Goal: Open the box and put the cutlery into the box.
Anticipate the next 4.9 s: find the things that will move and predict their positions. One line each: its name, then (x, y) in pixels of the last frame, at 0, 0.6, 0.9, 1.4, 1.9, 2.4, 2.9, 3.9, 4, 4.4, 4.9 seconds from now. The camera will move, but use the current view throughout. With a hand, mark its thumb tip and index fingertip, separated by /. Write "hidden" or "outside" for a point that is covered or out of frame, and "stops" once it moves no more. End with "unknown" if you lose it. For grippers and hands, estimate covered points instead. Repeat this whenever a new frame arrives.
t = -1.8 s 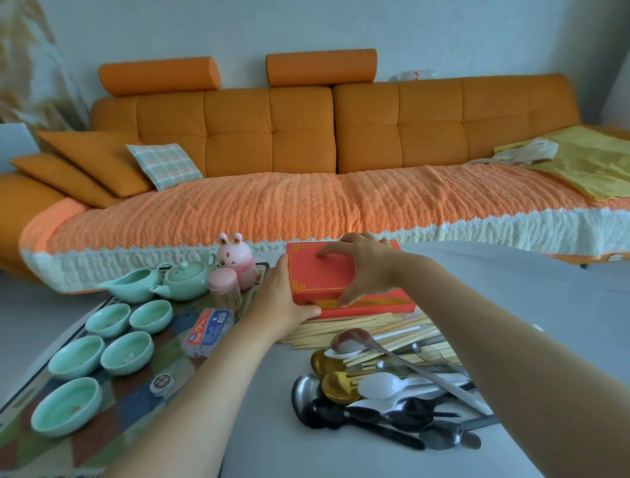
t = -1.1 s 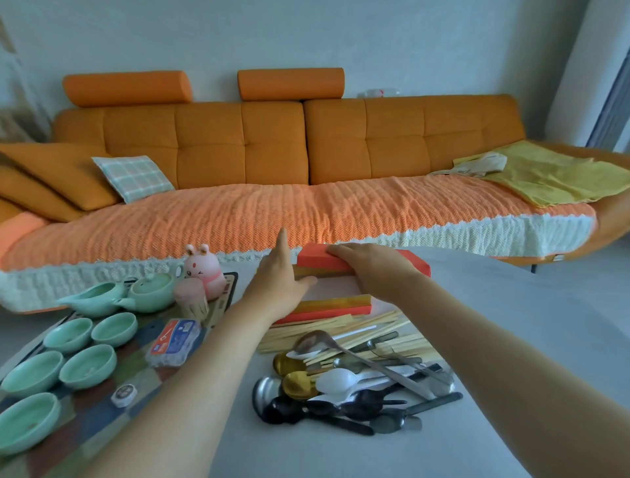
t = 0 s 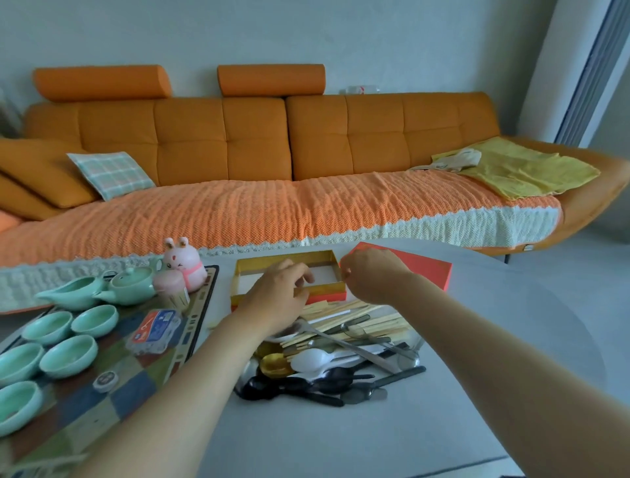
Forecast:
long steel spoon: (338, 344) (314, 328) (295, 291) (283, 270) (282, 289) (276, 288) stops
steel soup spoon: (249, 381) (249, 381) (249, 381) (249, 381) (249, 381) (249, 381) (245, 360) (254, 276) (260, 264) (270, 275) (272, 278)
left hand: (307, 286)/(314, 282) (275, 326)/(281, 297) (277, 307)/(280, 278) (256, 291)/(256, 264) (263, 304)/(263, 278) (264, 346)/(261, 335) (219, 328)/(235, 330) (216, 259)/(223, 252) (225, 259)/(228, 243) (258, 287)/(263, 272) (266, 287)/(266, 282)
right hand: (354, 270)/(349, 280) (310, 325)/(306, 328) (297, 294)/(292, 295) (305, 266)/(287, 267) (292, 289)/(282, 284) (298, 324)/(285, 331) (258, 340)/(255, 339) (274, 277)/(266, 279) (279, 267)/(271, 267) (284, 271)/(275, 277) (283, 278)/(274, 277)

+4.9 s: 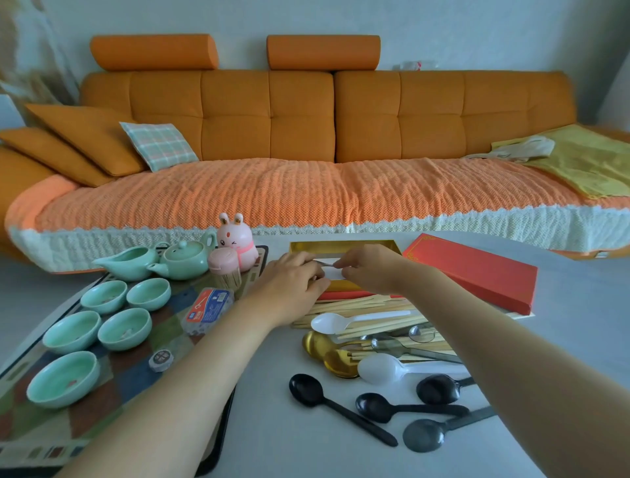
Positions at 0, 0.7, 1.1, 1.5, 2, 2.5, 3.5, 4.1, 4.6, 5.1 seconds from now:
wooden chopsticks: hidden hidden hidden hidden (354, 318) (348, 287) (335, 261) (351, 262) (351, 262) hidden
wooden chopsticks: hidden hidden hidden hidden hidden hidden hidden hidden (351, 303) (338, 246)
left hand: (328, 275)/(325, 269) (391, 352)/(393, 331) (382, 345)/(376, 340) (349, 320)/(360, 318) (347, 318)/(338, 327) (334, 290)/(335, 291) (314, 266)/(320, 259) (347, 304)/(347, 299) (338, 310)/(339, 299) (314, 255)/(319, 245)
right hand: (345, 266)/(333, 264) (400, 325)/(386, 319) (392, 321)/(379, 319) (377, 310)/(375, 316) (367, 320)/(365, 319) (365, 288)/(362, 291) (357, 262)/(349, 271) (376, 295)/(360, 296) (368, 300)/(362, 304) (370, 240)/(355, 243)

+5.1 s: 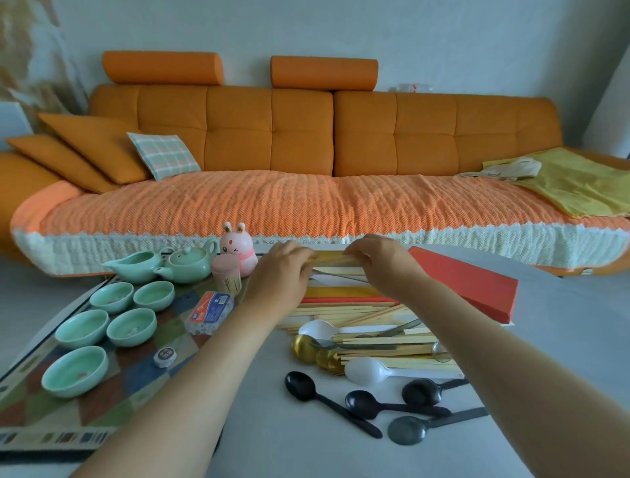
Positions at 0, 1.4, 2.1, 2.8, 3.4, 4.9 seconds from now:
wooden chopsticks: hidden (346, 292) (339, 279) (329, 261) (334, 270) hidden
left hand: (310, 263)/(314, 254) (345, 295)/(349, 291) (326, 276)/(329, 280) (316, 269)/(309, 254) (326, 274)/(324, 259) (312, 267)/(320, 267)
right hand: (361, 251)/(347, 253) (365, 294)/(348, 302) (355, 281)/(348, 280) (358, 257)/(346, 258) (351, 261)/(340, 263) (362, 269)/(349, 267)

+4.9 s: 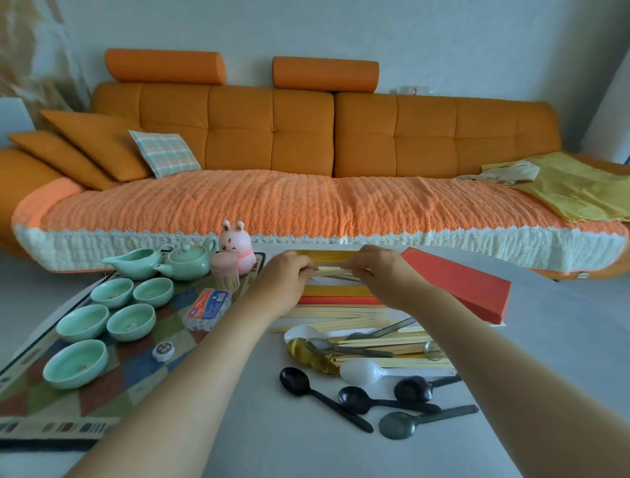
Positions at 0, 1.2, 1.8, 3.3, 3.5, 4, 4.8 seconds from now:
wooden chopsticks: hidden hidden (329, 317) (335, 253) (335, 261) (334, 270) (334, 270)
left hand: (309, 265)/(317, 266) (323, 275)/(317, 260) (308, 311)/(314, 310) (314, 260)/(318, 247) (323, 265)/(322, 253) (326, 265)/(324, 255) (296, 321)/(304, 318)
right hand: (358, 268)/(345, 266) (344, 266)/(335, 272) (351, 313)/(340, 318) (373, 250)/(348, 247) (371, 258)/(347, 255) (352, 267)/(337, 263) (337, 315)/(333, 315)

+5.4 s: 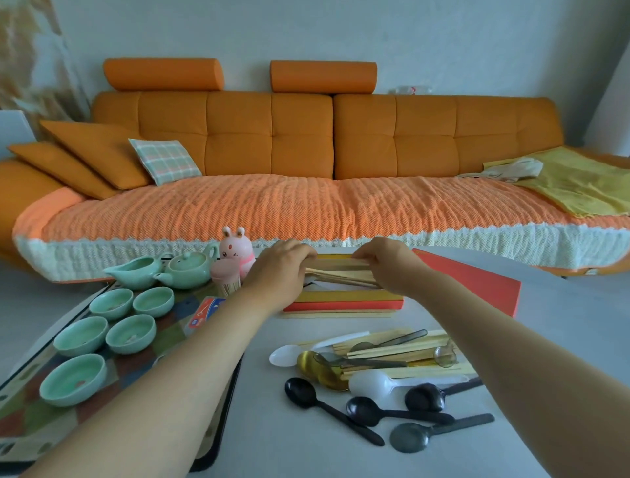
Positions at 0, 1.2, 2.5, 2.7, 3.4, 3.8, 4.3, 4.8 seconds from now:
wooden chopsticks: (336, 258) (337, 274) hidden hidden hidden hidden hidden hidden
wooden chopsticks: (338, 314) (338, 314) (343, 317) (341, 289) (339, 269) (337, 271) hidden hidden
left hand: (303, 263)/(314, 255) (322, 274)/(323, 272) (325, 325)/(329, 323) (320, 295)/(323, 293) (328, 273)/(320, 267) (326, 276)/(318, 267) (336, 315)/(337, 327) (329, 327)/(337, 327)
right hand: (376, 256)/(354, 259) (355, 270)/(340, 278) (361, 323)/(357, 322) (364, 294)/(355, 298) (381, 264)/(355, 258) (366, 272)/(358, 280) (364, 310)/(350, 311) (375, 316)/(364, 321)

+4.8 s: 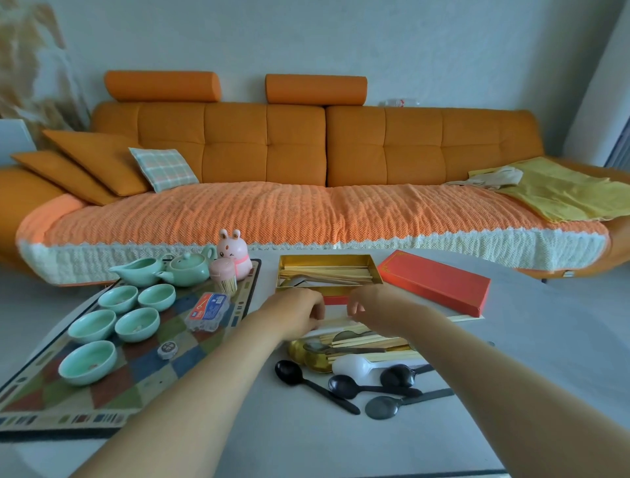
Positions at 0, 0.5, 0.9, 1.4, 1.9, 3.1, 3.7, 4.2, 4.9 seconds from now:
wooden chopsticks: (336, 321) (329, 262) (329, 269) (330, 273) hidden hidden hidden hidden hidden
wooden chopsticks: hidden (354, 326) (354, 326) (354, 326) (354, 326) (340, 300) (336, 281) (331, 281) (331, 281)
left hand: (315, 318)/(323, 317) (311, 263)/(313, 256) (319, 268)/(318, 266) (319, 277)/(322, 272) (327, 302)/(338, 287) (323, 294)/(334, 292) (320, 284)/(317, 281) (324, 295)/(319, 268) (344, 328)/(349, 322)
right hand: (357, 308)/(347, 313) (359, 257)/(347, 260) (354, 260)/(340, 262) (350, 274)/(336, 273) (373, 297)/(347, 291) (361, 292)/(348, 295) (364, 274)/(348, 269) (360, 289)/(345, 286) (367, 322)/(360, 324)

